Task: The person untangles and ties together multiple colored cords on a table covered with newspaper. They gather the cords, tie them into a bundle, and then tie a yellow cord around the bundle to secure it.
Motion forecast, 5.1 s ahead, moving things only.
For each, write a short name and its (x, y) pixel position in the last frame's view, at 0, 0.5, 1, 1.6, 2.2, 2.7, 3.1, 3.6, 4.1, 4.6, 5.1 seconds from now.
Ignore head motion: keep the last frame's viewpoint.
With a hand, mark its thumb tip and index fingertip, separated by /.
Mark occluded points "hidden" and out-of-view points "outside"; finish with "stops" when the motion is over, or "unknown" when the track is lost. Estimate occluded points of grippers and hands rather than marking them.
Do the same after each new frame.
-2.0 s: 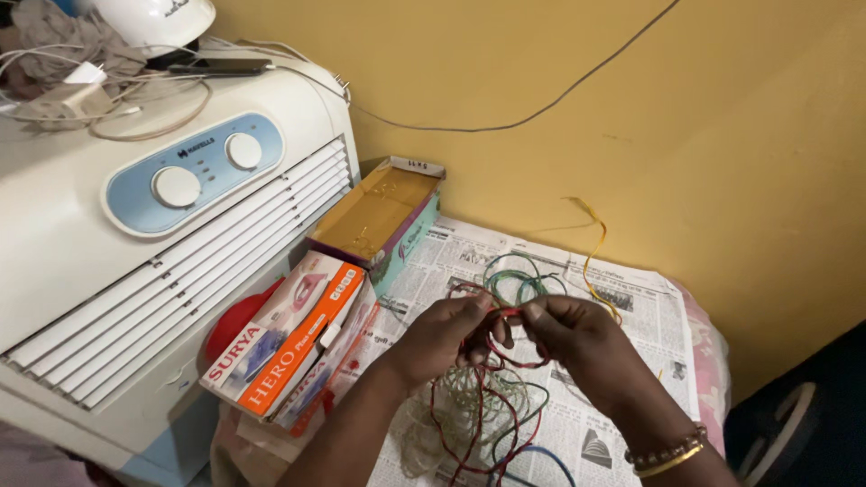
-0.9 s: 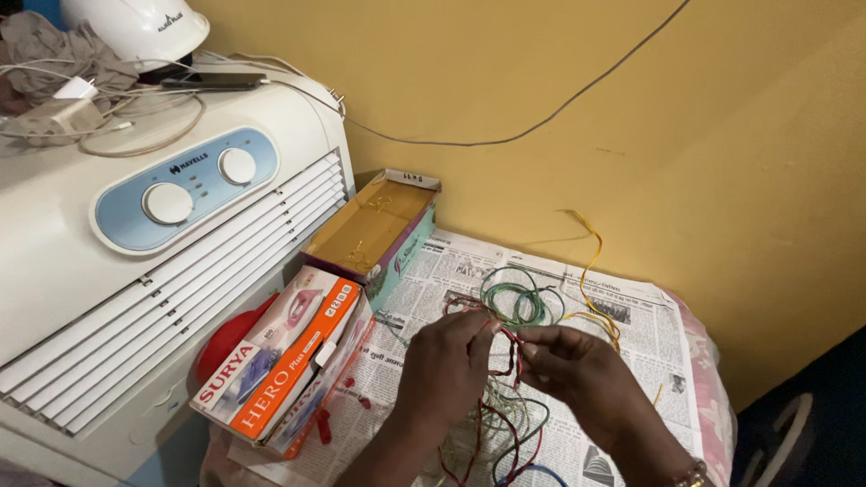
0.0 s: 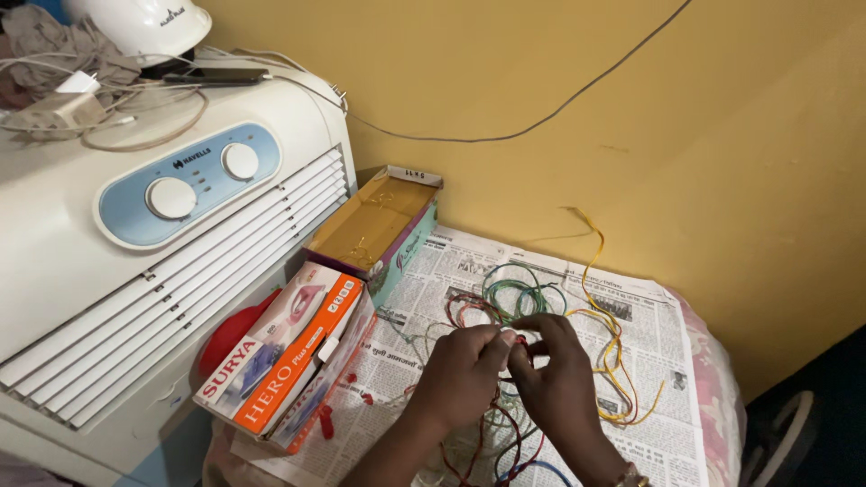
red and black twisted cord: (509, 368) (504, 359) (501, 347) (494, 347) (504, 340) (505, 342) (492, 349) (496, 375) (503, 386) stops
left hand: (514, 334)/(506, 358) (497, 319)/(481, 348) (491, 311)/(485, 334) (477, 310)/(475, 341) (482, 304)/(484, 339) (498, 306)/(495, 338) (485, 302)/(482, 339) (510, 316)/(507, 344) (515, 336)/(510, 350) (519, 336)/(520, 356) (525, 341)/(527, 364)
right hand: (516, 347)/(519, 333) (529, 358)/(518, 358) (523, 337)/(518, 332) (560, 319)/(530, 317) (536, 339)/(524, 339) (516, 324)/(518, 312) (516, 328)/(499, 320) (525, 324)/(520, 362) (532, 328)/(525, 358) (531, 330)/(528, 357) (536, 340)/(542, 380)

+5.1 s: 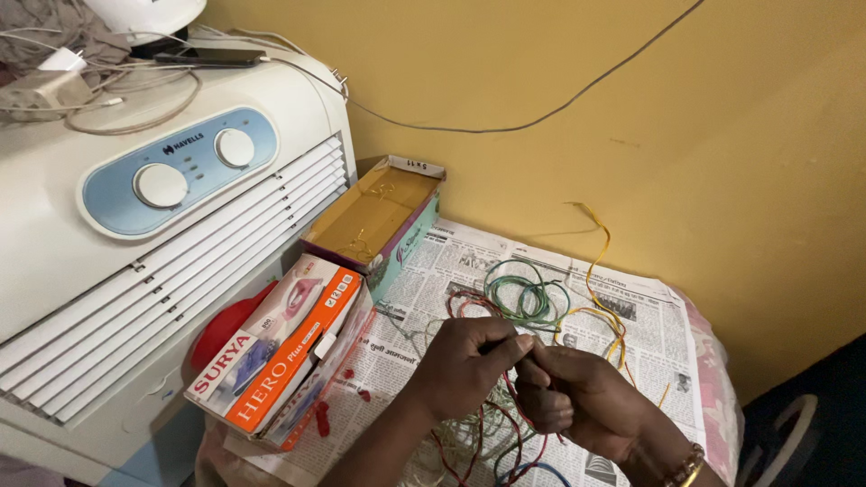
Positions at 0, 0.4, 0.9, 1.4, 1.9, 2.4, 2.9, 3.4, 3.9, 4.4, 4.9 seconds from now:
red and black twisted cord: (511, 388) (523, 395) (529, 341) (552, 352) (532, 348) (514, 384) (523, 364) (555, 329) (558, 365) (522, 370) (546, 302)
left hand: (530, 340)/(531, 363) (527, 336)/(526, 362) (522, 372)/(509, 372) (530, 391)/(513, 388) (540, 361)/(516, 339) (539, 317)/(503, 336) (533, 311)/(508, 335) (508, 392)/(481, 413) (529, 401)/(508, 404) (518, 322)/(494, 322) (495, 329)/(485, 364)
right hand: (540, 339)/(545, 380) (552, 341)/(565, 374) (586, 302)/(585, 318) (615, 292)/(603, 296) (542, 326)/(532, 350) (545, 341)/(558, 387) (557, 317)/(568, 360) (647, 275)/(644, 296) (600, 296)/(578, 308) (559, 322)/(562, 371) (594, 270)/(595, 297)

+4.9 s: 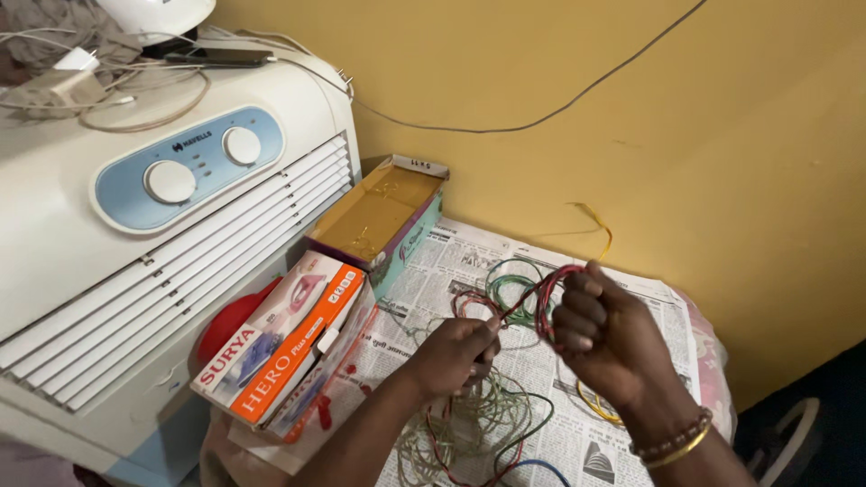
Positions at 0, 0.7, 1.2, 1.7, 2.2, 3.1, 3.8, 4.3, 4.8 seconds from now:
red and black twisted cord: (547, 300) (559, 345) (564, 358) (626, 273) (609, 323) (574, 340) (584, 346) (555, 372) (586, 308)
left hand: (496, 327)/(486, 361) (545, 353)/(514, 356) (574, 317)/(530, 324) (543, 320)/(513, 338) (585, 380)/(558, 374) (544, 326)/(536, 360) (577, 363)/(551, 365) (559, 323)/(527, 330) (521, 344)/(500, 359)
right hand: (595, 268)/(595, 295) (576, 280)/(564, 300) (598, 310)/(609, 355) (695, 251)/(698, 272) (657, 264)/(644, 278) (624, 293)/(631, 328) (600, 288)/(584, 307) (590, 312)/(590, 361) (632, 273)/(633, 298)

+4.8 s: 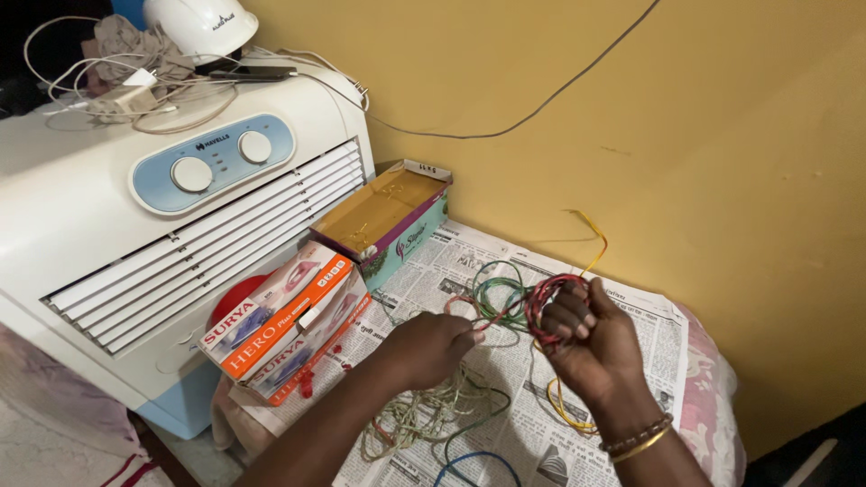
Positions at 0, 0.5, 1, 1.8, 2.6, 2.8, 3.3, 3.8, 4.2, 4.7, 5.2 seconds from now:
red and black twisted cord: (545, 306) (536, 314) (488, 359) (532, 333) (523, 344) (503, 351) (502, 376) (485, 388) (476, 399) (465, 380) (454, 354)
left hand: (479, 334)/(462, 347) (488, 360)/(466, 359) (485, 339)/(474, 337) (455, 341)/(446, 335) (494, 400)/(488, 401) (512, 394)/(504, 384) (515, 395)/(514, 337) (492, 354)/(492, 367) (483, 341)/(481, 374) (477, 324)/(476, 357) (443, 307)/(452, 337)
right hand: (596, 275)/(589, 298) (579, 276)/(566, 284) (487, 330)/(477, 343) (577, 297)/(576, 326) (524, 328)/(510, 348) (511, 347)/(491, 369) (545, 319)/(491, 370) (526, 315)/(500, 379) (510, 325)/(487, 377) (489, 315)/(480, 333) (463, 335)/(457, 321)

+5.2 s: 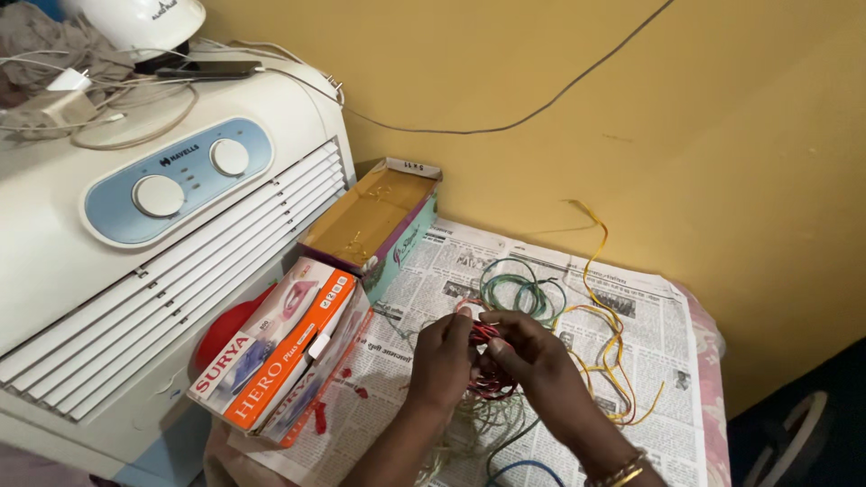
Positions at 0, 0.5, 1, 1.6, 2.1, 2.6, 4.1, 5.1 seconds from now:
red and black twisted cord: (487, 360) (470, 354) (461, 349) (462, 353) (463, 354) (458, 365) (433, 342) (464, 366)
short yellow tie: hidden hidden hidden hidden hidden hidden (439, 344) (465, 348)
left hand: (467, 312)/(480, 342) (443, 306)/(461, 331) (424, 310)/(442, 333) (425, 318)/(449, 347) (424, 309)/(445, 321) (459, 320)/(461, 354) (413, 314)/(424, 329) (457, 336)/(470, 351)
right hand: (497, 339)/(485, 324) (488, 332)/(476, 315) (477, 334)/(463, 321) (481, 337)/(467, 332) (488, 328)/(482, 334) (465, 326)/(462, 333) (452, 327)/(456, 335) (469, 350)/(473, 351)

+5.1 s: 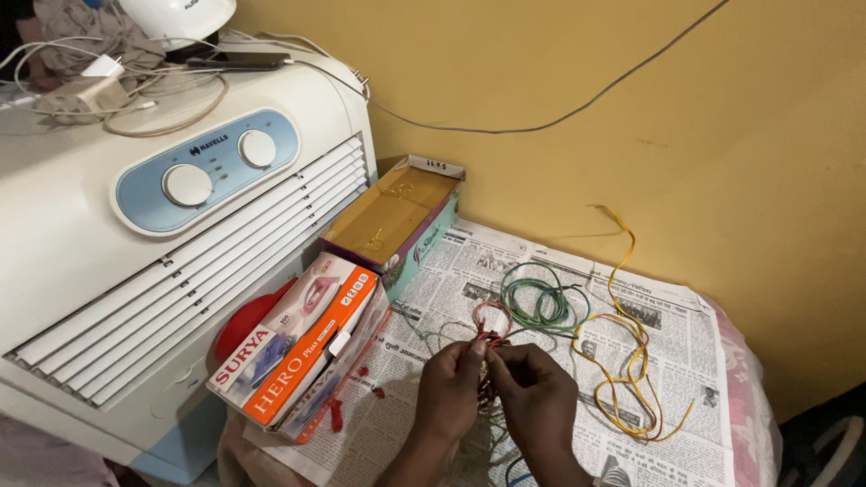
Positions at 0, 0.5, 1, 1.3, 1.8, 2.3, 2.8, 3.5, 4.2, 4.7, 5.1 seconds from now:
red and black twisted cord: (486, 375) (485, 362) (478, 347) (487, 349) (488, 357) (494, 355) (499, 360) (501, 355) (501, 356) (491, 353) (490, 365)
left hand: (479, 344)/(492, 359) (487, 351)/(484, 366) (470, 337)/(468, 346) (479, 352)/(476, 362) (482, 364)/(471, 367) (484, 381)/(479, 372) (484, 367)/(487, 357) (489, 374)/(490, 361) (481, 361)/(484, 356) (497, 369)/(493, 370) (488, 373)/(485, 369)

